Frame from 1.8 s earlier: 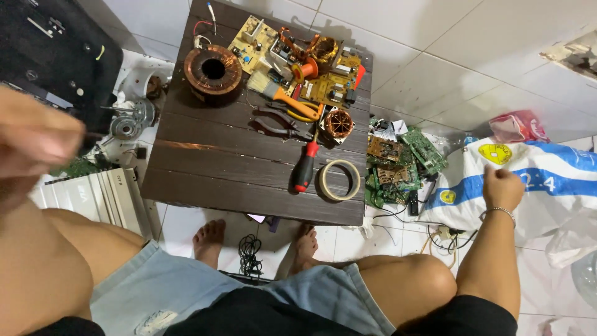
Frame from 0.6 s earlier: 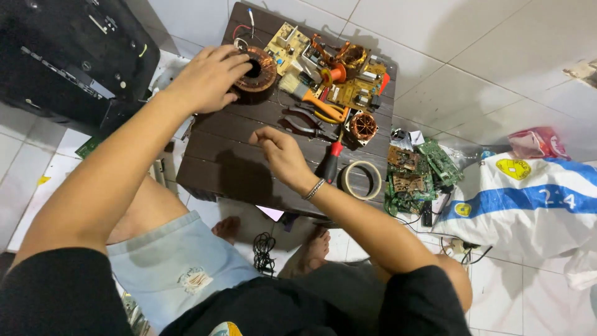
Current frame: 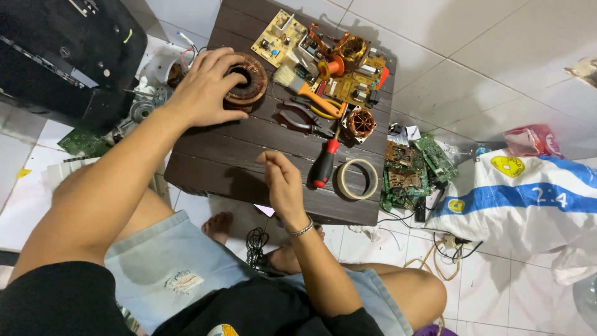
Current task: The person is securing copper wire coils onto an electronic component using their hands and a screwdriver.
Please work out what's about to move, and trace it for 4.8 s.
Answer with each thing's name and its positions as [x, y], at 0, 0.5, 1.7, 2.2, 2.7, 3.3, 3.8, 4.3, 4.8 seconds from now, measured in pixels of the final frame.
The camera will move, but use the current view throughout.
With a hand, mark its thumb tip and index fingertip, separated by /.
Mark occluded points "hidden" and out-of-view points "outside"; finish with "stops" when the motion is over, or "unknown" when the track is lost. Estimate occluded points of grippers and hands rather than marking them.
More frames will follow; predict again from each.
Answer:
copper-wound toroidal transformer: [242, 80] [237, 82] [249, 91] [249, 90] [250, 92] stops
left hand: [242, 116]/[240, 83] [232, 118]/[237, 89] [263, 84]/[250, 89] [262, 85]/[249, 91] [251, 74]/[245, 89] [252, 88]/[248, 97] [250, 87]/[247, 91] [226, 74]/[232, 79] [238, 95]/[243, 92]
right hand: [269, 166]/[258, 162] [251, 145]/[238, 139] [287, 130]/[274, 127] [277, 133]/[264, 129] [275, 130]/[261, 128] [270, 115]/[267, 110] [266, 106]/[263, 108] [258, 110]/[261, 112] [257, 107]/[264, 108]

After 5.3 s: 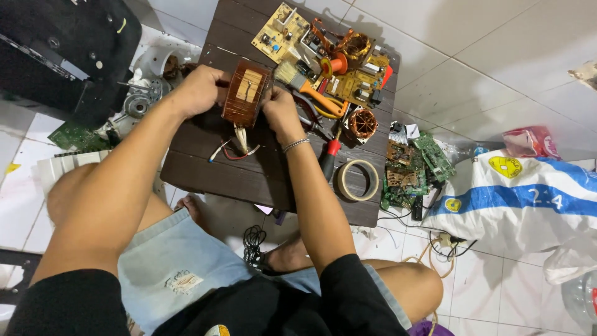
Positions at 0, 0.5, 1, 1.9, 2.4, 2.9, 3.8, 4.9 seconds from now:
copper-wound toroidal transformer: [247, 93] [244, 97] [247, 96] [237, 97] [237, 97] [237, 97] [234, 97] [241, 91]
left hand: [227, 96]/[239, 93] [221, 98]/[232, 94] [200, 62]/[211, 65] [222, 168]/[216, 165] unknown
right hand: [263, 106]/[263, 106] [246, 107]/[273, 83] [250, 107]/[270, 90] [248, 97]/[238, 96] [246, 93]/[234, 92] [247, 92]/[234, 89] [236, 77]/[231, 78] [259, 103]/[258, 98]

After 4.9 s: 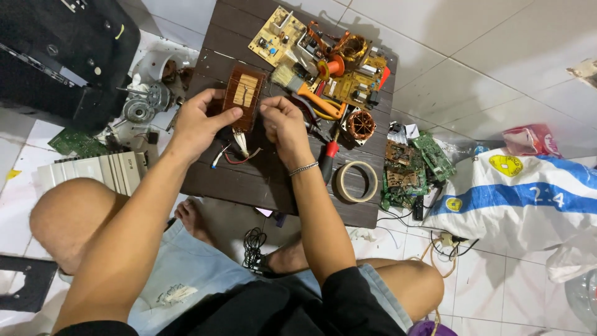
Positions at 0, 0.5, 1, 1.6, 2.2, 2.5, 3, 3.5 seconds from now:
left hand: [245, 113]/[235, 99] [232, 102]/[236, 98] [231, 106]/[234, 96] [216, 104]/[217, 101] [220, 84]/[212, 95] [212, 71]/[205, 86] [203, 61]/[210, 61] [143, 42]/[175, 81]
right hand: [262, 108]/[261, 104] [258, 111]/[262, 105] [263, 104]/[265, 91] [248, 99]/[257, 90] [231, 114]/[239, 69] [228, 112]/[245, 66] [227, 123]/[268, 83] [236, 122]/[268, 87]

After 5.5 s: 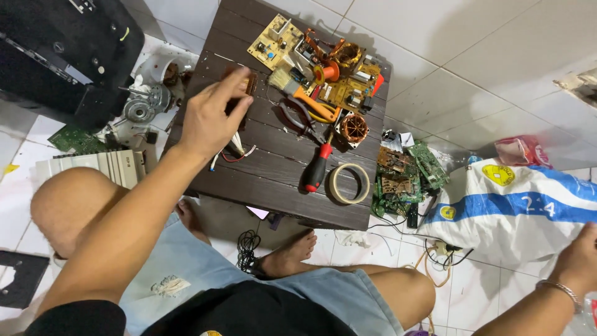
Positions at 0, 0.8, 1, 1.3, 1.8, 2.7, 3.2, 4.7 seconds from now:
left hand: [248, 102]/[245, 68] [250, 107]/[251, 89] [253, 117]/[218, 71] [248, 114]/[220, 75] [249, 105]/[221, 79] [234, 98]/[218, 78] [238, 97]/[222, 76] [232, 91]/[222, 79]
right hand: [595, 226]/[581, 231] [260, 97]/[260, 92] [258, 89]/[257, 85] [263, 99]/[262, 98] [260, 102]/[259, 102] [227, 31]/[231, 34] [265, 90]/[263, 94] [258, 99]/[258, 101]

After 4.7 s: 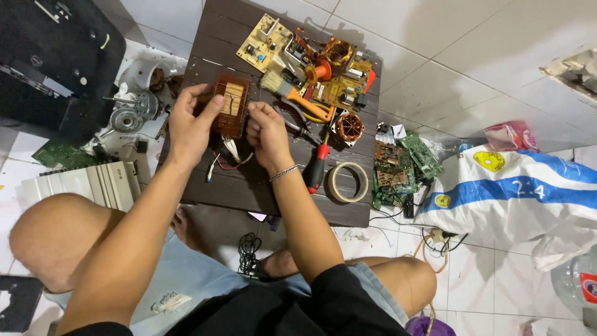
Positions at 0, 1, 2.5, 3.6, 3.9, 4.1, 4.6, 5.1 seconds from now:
copper-wound toroidal transformer: [230, 105] [235, 106] [228, 95] stops
left hand: [224, 100]/[213, 88] [216, 109]/[225, 100] [308, 194]/[301, 143] outside/[22, 136] outside/[25, 149] [4, 199]/[31, 163] [237, 110]/[221, 103] [236, 112]/[223, 104]
right hand: [251, 105]/[251, 108] [254, 104]/[258, 108] [247, 71]/[224, 96] [253, 83]/[249, 86] [250, 87]/[246, 87] [250, 88]/[246, 87] [226, 71]/[218, 72] [237, 60]/[232, 61]

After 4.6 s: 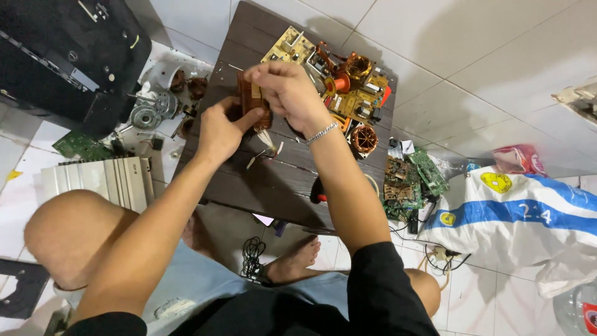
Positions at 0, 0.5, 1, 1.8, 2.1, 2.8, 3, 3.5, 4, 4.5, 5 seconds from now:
left hand: [261, 115]/[245, 107] [260, 116]/[247, 108] [266, 116]/[241, 126] [260, 121]/[248, 112] [261, 122]/[247, 115] [261, 122]/[248, 118] [262, 122]/[248, 118] [262, 125]/[247, 118] [252, 117]/[249, 113] [239, 113]/[242, 105] [241, 110]/[242, 102]
right hand: [257, 77]/[250, 77] [269, 67]/[263, 67] [278, 89]/[276, 88] [268, 85]/[264, 87] [256, 77]/[250, 78] [280, 86]/[277, 87] [283, 94]/[282, 93] [281, 93]/[281, 93] [266, 110]/[269, 112] [264, 108]/[264, 106] [264, 108]/[263, 108]

